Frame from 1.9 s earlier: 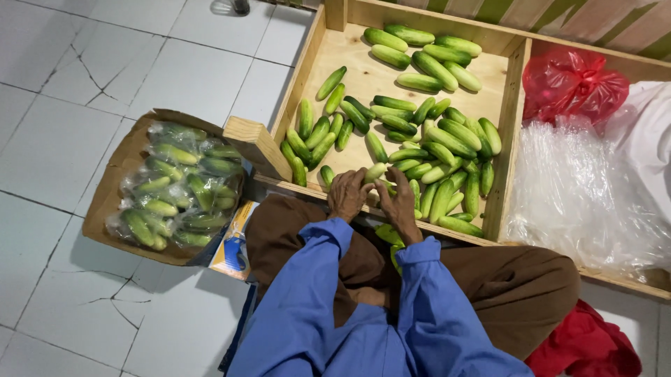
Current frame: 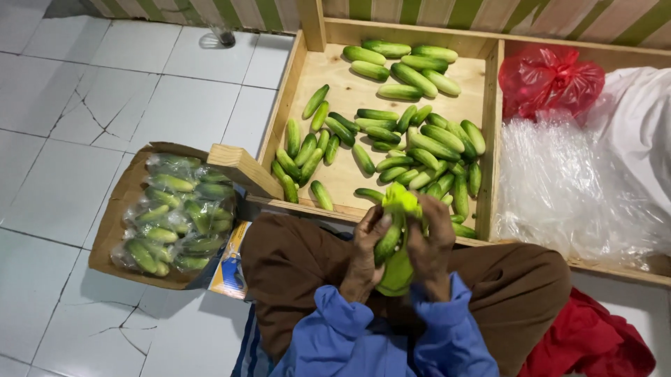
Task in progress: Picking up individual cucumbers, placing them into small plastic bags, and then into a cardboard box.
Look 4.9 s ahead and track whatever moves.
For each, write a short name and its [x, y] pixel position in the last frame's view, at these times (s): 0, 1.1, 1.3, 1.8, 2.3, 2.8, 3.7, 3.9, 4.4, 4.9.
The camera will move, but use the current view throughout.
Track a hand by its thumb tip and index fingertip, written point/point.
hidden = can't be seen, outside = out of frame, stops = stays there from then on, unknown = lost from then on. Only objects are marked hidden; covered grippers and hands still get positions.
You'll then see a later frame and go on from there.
green cucumber: [388, 240] [410, 233] [397, 226] [365, 218] [422, 213] [503, 185] [503, 188] [503, 189] [489, 188] [444, 182]
yellow-green cloth: [402, 207] [416, 195] [397, 217] [395, 240] [394, 252] stops
small clear plastic bag: hidden hidden hidden hidden hidden hidden [568, 151] [586, 139] [550, 139] [469, 178]
left hand: [384, 219]/[387, 201] [397, 218]/[404, 212] [417, 224]/[400, 211] [350, 200]/[373, 204] [433, 201]/[429, 206] [517, 177]/[509, 180] [520, 179]/[513, 187] [519, 180]/[512, 189] [493, 172]/[501, 187] [430, 154]/[456, 173]
right hand: [412, 222]/[412, 203] [414, 228]/[416, 219] [417, 216]/[414, 212] [408, 242]/[405, 236] [467, 226]/[465, 218] [522, 196]/[529, 193] [557, 174]/[562, 172] [565, 171]/[570, 165] [545, 174]/[546, 167] [512, 182]/[507, 183]

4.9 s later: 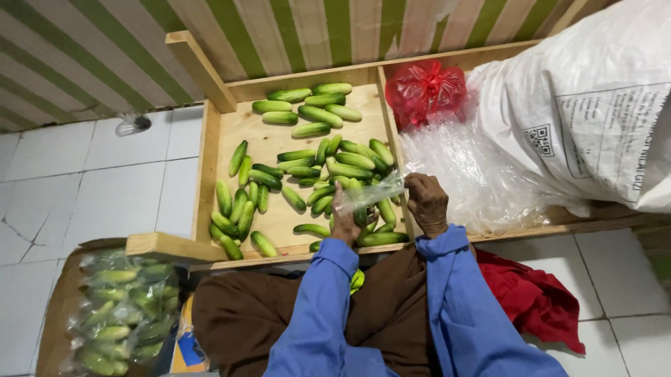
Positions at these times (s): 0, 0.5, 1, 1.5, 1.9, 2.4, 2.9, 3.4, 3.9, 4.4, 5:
green cucumber: [356, 202] [340, 239] [322, 238] [332, 232] [324, 239] [323, 255] [314, 252] [312, 256] [314, 250] [305, 248] [313, 248]
small clear plastic bag: [375, 193] [344, 233] [313, 235] [289, 229] [291, 227] [272, 227] [276, 226] [263, 228] [261, 223] [265, 233] [261, 231]
left hand: [336, 181]/[365, 191] [342, 234]/[353, 241] [316, 240]/[324, 235] [295, 235]/[299, 234] [288, 233]/[291, 224] [268, 235]/[276, 223] [291, 233]/[289, 225] [275, 232]/[278, 225] [298, 234]/[292, 225] [302, 237]/[305, 233] [280, 230]/[290, 228]
right hand: [411, 185]/[406, 188] [357, 213]/[354, 217] [323, 233]/[325, 228] [325, 228]/[326, 221] [303, 247]/[314, 238] [319, 262]/[326, 243] [312, 260]/[317, 243] [309, 261]/[316, 243] [310, 254]/[318, 239] [308, 255]/[305, 235] [315, 255]/[323, 234]

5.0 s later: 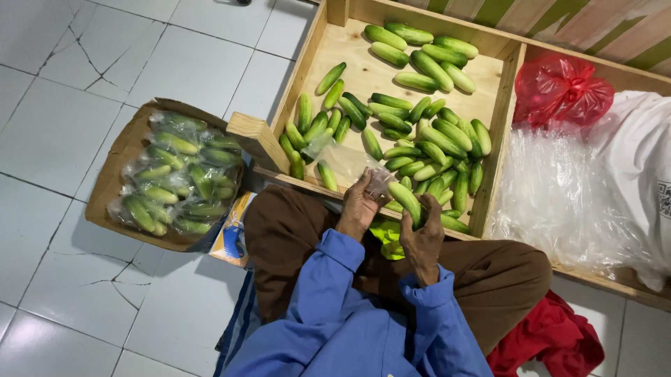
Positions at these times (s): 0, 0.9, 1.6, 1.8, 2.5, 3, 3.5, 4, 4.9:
green cucumber: [408, 203] [393, 198] [386, 190] [386, 184] [407, 188] [401, 192] [405, 188] [408, 199] [402, 208]
small clear plastic bag: [348, 163] [377, 158] [384, 182] [387, 178] [411, 183] [404, 185] [409, 182] [410, 192] [405, 202]
left hand: [369, 170]/[377, 172] [395, 181]/[395, 186] [382, 171]/[387, 185] [383, 176]/[374, 174] [400, 169]/[408, 165] [394, 169]/[396, 168] [409, 170]/[404, 160] [415, 160]/[412, 161] [417, 186]/[409, 177]
right hand: [407, 211]/[426, 195] [403, 201]/[409, 189] [404, 183]/[409, 191] [404, 176]/[411, 184] [413, 193]/[433, 154] [426, 171]/[424, 165] [427, 167]/[431, 161] [418, 172]/[421, 166] [421, 186]/[425, 182]

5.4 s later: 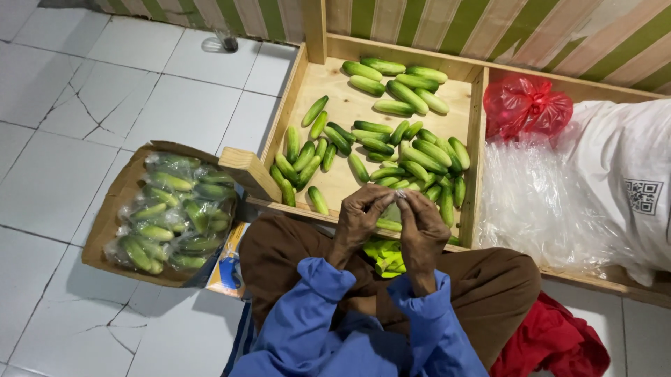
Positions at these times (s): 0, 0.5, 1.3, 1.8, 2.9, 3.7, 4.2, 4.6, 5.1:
green cucumber: [390, 216] [391, 221] [383, 240] [374, 242] [377, 221] [365, 217] [365, 208] [365, 193] [363, 191]
small clear plastic bag: [391, 210] [394, 215] [386, 232] [375, 235] [381, 215] [369, 216] [369, 208] [366, 195] [362, 194]
left hand: [394, 193]/[397, 189] [394, 197]/[395, 192] [394, 205]/[395, 200] [396, 207]/[396, 201] [373, 194]/[382, 185] [376, 206]/[371, 214] [381, 209]/[379, 209] [368, 211]/[370, 208] [350, 212]/[357, 210]
right hand: [398, 198]/[405, 190] [400, 202]/[405, 197] [396, 213]/[400, 204] [400, 211]/[399, 206] [386, 198]/[390, 190] [381, 227]/[385, 225] [375, 226]/[379, 225] [371, 219]/[371, 216] [360, 218]/[360, 216]

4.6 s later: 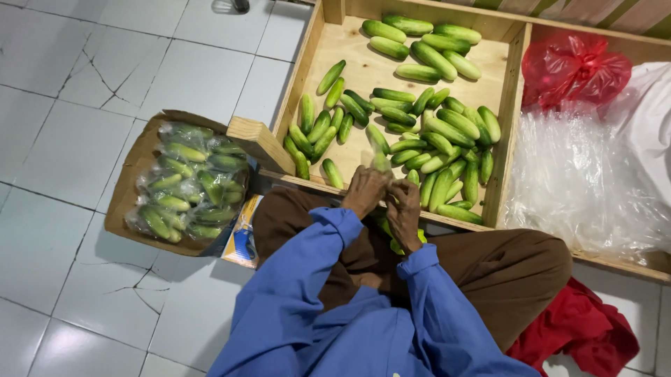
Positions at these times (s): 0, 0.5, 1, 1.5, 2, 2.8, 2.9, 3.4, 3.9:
green cucumber: [381, 167] [379, 165] [354, 158] [360, 170] [373, 183] stops
small clear plastic bag: [382, 169] [378, 168] [356, 159] [360, 170] [374, 181] stops
left hand: [384, 186]/[386, 183] [365, 187]/[372, 184] [373, 179]/[381, 179] [363, 196]/[372, 191] [369, 174]/[377, 167] [371, 171]/[371, 169] [370, 169]/[370, 167] [375, 175]/[376, 165] [365, 171]/[366, 170]
right hand: [386, 194]/[386, 192] [374, 194]/[375, 192] [378, 188]/[376, 186] [376, 197]/[370, 192] [382, 178]/[377, 174] [376, 175]/[374, 167] [374, 177]/[374, 167] [378, 172]/[380, 175] [373, 176]/[373, 170]

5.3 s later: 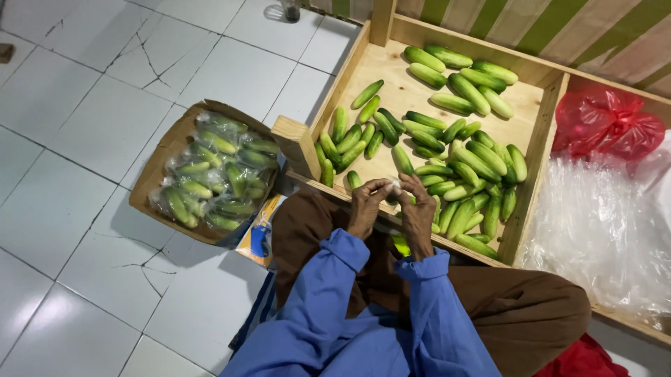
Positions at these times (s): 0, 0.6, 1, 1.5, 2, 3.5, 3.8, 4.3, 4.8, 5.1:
green cucumber: [392, 197] [393, 197] [393, 197] [386, 200] [356, 201] [238, 212] [220, 217] [217, 224] [215, 224] [222, 223]
small clear plastic bag: [394, 191] [391, 186] [393, 192] [386, 195] [354, 196] [236, 211] [218, 216] [216, 222] [214, 222] [221, 221]
left hand: [396, 187]/[395, 184] [393, 185]/[398, 187] [391, 187]/[385, 179] [381, 193]/[382, 186] [344, 192]/[344, 187] [184, 206]/[184, 205] [186, 211]/[190, 215] [195, 207]/[199, 212] [196, 216]/[198, 218] [188, 209]/[191, 213]
right hand: [394, 190]/[394, 185] [392, 189]/[391, 181] [391, 191]/[392, 184] [386, 194]/[387, 191] [344, 198]/[345, 190] [211, 218]/[221, 197] [223, 228]/[215, 204] [220, 238]/[214, 223] [208, 244]/[214, 235] [234, 232]/[227, 224]

